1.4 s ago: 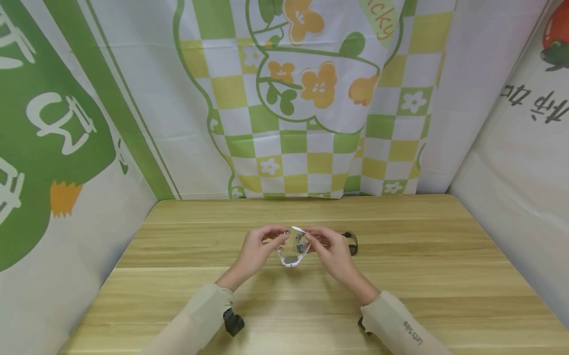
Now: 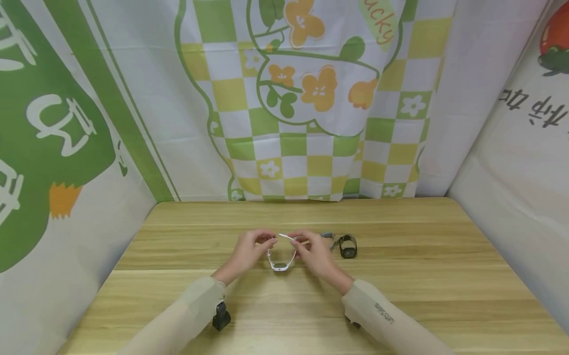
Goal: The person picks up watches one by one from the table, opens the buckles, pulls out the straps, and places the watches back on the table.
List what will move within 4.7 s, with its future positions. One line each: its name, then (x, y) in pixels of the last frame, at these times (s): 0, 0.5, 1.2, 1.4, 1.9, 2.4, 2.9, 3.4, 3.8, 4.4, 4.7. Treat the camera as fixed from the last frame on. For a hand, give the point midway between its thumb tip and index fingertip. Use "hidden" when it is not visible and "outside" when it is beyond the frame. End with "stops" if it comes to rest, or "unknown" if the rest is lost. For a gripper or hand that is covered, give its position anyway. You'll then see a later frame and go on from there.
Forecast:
left hand: (269, 237) (267, 237) (262, 234) (261, 234) (262, 236) (260, 236) (275, 228) (288, 230) (292, 232) stops
right hand: (283, 238) (281, 236) (277, 238) (277, 238) (279, 237) (288, 236) (301, 228) (303, 227) (302, 228) stops

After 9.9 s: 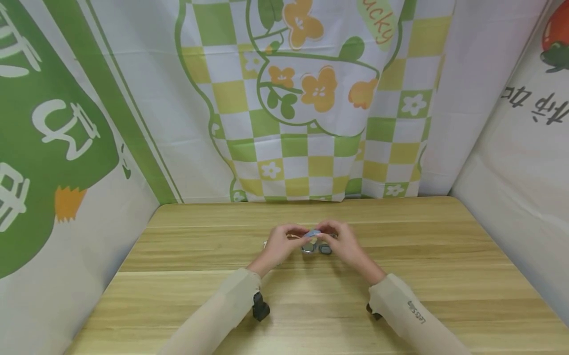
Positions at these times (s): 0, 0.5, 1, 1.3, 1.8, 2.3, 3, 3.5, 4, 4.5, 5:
right hand: (307, 231) (307, 231) (307, 231) (308, 230) (310, 231) (306, 230) (312, 228) (311, 227) (307, 223) (309, 222) (313, 218)

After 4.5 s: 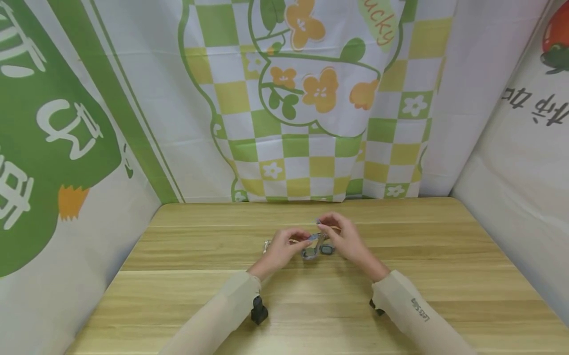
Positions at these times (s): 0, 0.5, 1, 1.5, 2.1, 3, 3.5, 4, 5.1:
right hand: (310, 222) (314, 218) (319, 218) stops

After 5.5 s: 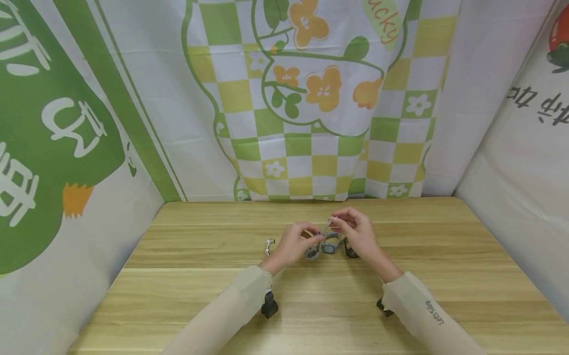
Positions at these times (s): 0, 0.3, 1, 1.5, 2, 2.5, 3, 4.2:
blue-gray digital watch: (312, 252) (312, 253) (315, 253) (318, 249) (320, 245) (320, 245) (322, 246) (324, 252)
left hand: (315, 234) (316, 233) (315, 232) (310, 231) stops
right hand: (324, 217) (323, 217) (324, 214) (325, 220) (318, 230) (314, 235) (314, 234) (314, 229)

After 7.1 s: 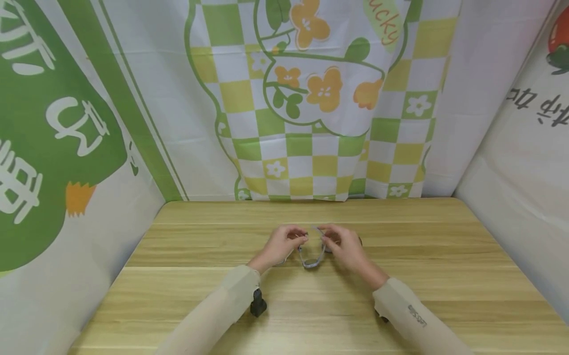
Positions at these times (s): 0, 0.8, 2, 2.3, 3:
right hand: (311, 232) (309, 228) (308, 229) (310, 228) (321, 226)

